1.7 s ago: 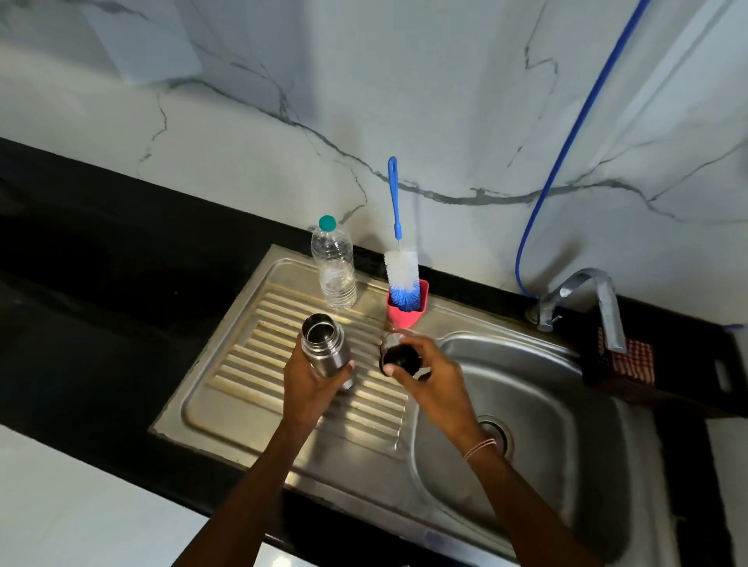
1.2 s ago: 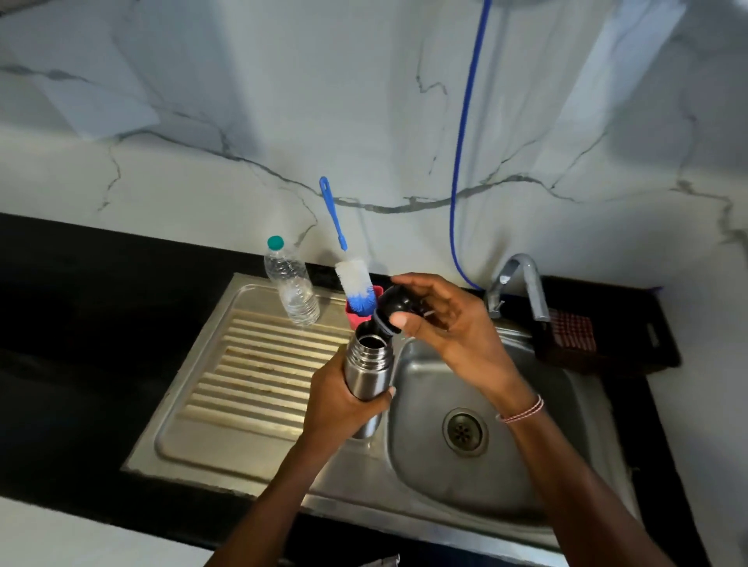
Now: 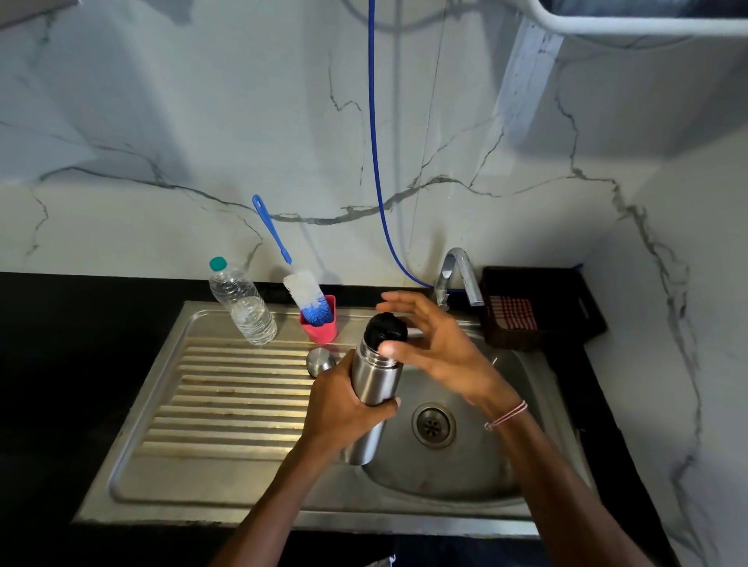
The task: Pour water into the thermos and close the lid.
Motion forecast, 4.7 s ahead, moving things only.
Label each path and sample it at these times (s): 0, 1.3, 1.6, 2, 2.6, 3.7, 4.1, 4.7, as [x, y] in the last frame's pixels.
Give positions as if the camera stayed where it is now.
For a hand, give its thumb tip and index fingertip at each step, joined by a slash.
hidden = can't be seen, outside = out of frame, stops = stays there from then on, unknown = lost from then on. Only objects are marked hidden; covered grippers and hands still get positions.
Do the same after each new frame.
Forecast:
stainless steel thermos body: [369, 403] [373, 415] [372, 420] [376, 428] [371, 428] [365, 425] [356, 425] [288, 432]
black thermos stopper: [386, 332] [390, 329] [386, 330] [402, 340] [392, 341] [382, 347] [367, 351] [275, 363]
left hand: [399, 402]/[373, 371] [406, 405]/[381, 376] [402, 408]/[382, 379] [407, 424]/[392, 384] [402, 421]/[380, 388] [393, 421]/[370, 388] [385, 415]/[357, 389] [312, 418]/[280, 398]
right hand: [378, 348]/[381, 305] [372, 337]/[390, 310] [393, 340]/[385, 310] [378, 357]/[378, 312] [362, 351]/[364, 323] [352, 355]/[359, 347] [339, 358]/[348, 347] [327, 374]/[328, 351]

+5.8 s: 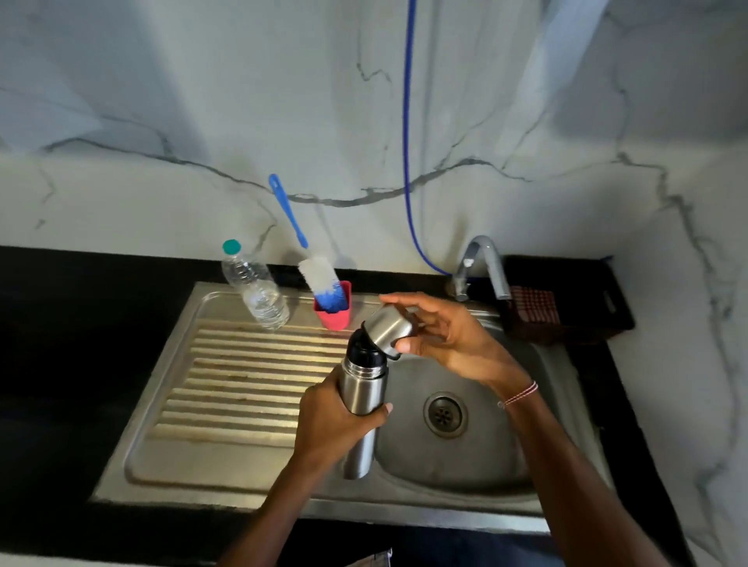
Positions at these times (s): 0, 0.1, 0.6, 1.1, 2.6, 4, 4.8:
stainless steel thermos body: [361, 419] [381, 419] [407, 437] [399, 442] [413, 466] [395, 446] [389, 449]
black thermos stopper: [366, 350] [391, 354] hidden hidden hidden hidden hidden
steel thermos cup lid: [388, 330] [406, 335] [434, 348] [428, 352] [447, 360] [421, 344] [411, 351]
left hand: [390, 408]/[361, 386] [412, 410]/[384, 387] [445, 427]/[418, 395] [442, 431]/[415, 402] [453, 449]/[449, 400] [438, 421]/[418, 399] [427, 431]/[409, 405]
right hand: [396, 348]/[386, 298] [414, 353]/[399, 302] [449, 362]/[415, 323] [404, 346]/[441, 333] [422, 361]/[423, 339] [389, 354]/[409, 334] [384, 361]/[396, 339]

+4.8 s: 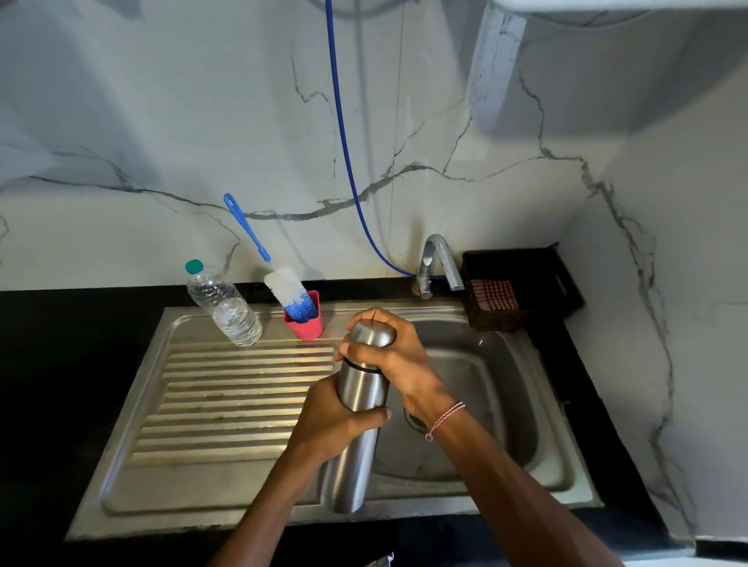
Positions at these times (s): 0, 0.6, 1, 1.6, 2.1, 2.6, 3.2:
stainless steel thermos body: [356, 437] [314, 439] [279, 433] [283, 408] [296, 384] [256, 352] [254, 340]
steel thermos cup lid: [369, 344] [318, 359] [268, 361] [282, 351] [300, 331] [244, 317] [241, 307]
left hand: [390, 415]/[373, 395] [348, 417]/[326, 395] [304, 418]/[287, 395] [309, 405]/[294, 391] [315, 422]/[297, 388] [269, 368]/[254, 358] [261, 353]/[249, 343]
right hand: [342, 354]/[352, 333] [291, 365]/[321, 339] [239, 386]/[264, 350] [248, 368]/[278, 344] [264, 339]/[302, 317] [217, 339]/[247, 303] [216, 326]/[245, 297]

